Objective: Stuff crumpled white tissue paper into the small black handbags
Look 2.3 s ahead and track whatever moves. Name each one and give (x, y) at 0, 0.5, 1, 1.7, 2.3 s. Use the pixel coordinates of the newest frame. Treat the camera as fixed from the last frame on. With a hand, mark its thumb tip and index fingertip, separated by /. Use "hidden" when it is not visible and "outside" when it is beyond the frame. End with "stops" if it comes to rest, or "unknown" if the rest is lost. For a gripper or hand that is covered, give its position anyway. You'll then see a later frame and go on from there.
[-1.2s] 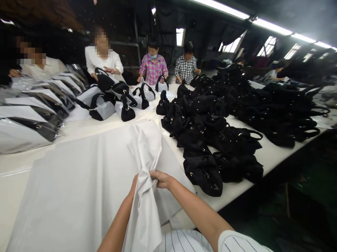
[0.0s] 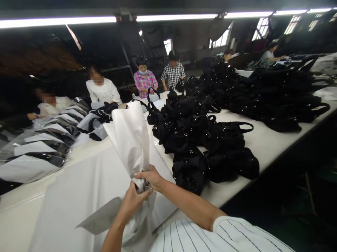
white tissue paper sheet: (135, 172) (138, 175) (150, 185) (179, 162) (315, 160)
left hand: (149, 188)/(144, 177) (140, 193)/(136, 197) (143, 205)/(145, 201) (151, 185)/(156, 176) (188, 186)/(178, 169)
right hand: (134, 177)/(136, 171) (145, 190)/(145, 179) (147, 196)/(130, 195) (192, 166)/(183, 147) (306, 183)/(326, 189)

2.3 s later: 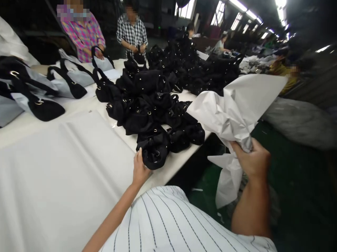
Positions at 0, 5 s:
small black handbag: (154, 151) (125, 188)
left hand: (152, 162)/(142, 149) (117, 205)/(114, 187)

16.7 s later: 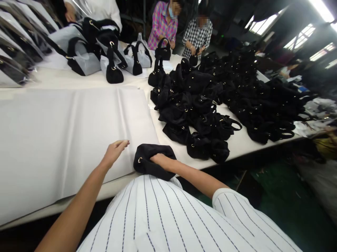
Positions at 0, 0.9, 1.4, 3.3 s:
small black handbag: (153, 160) (154, 158) (152, 154) (153, 146)
left hand: (129, 142)/(131, 144) (153, 150)/(157, 142) (146, 152)/(139, 145) unknown

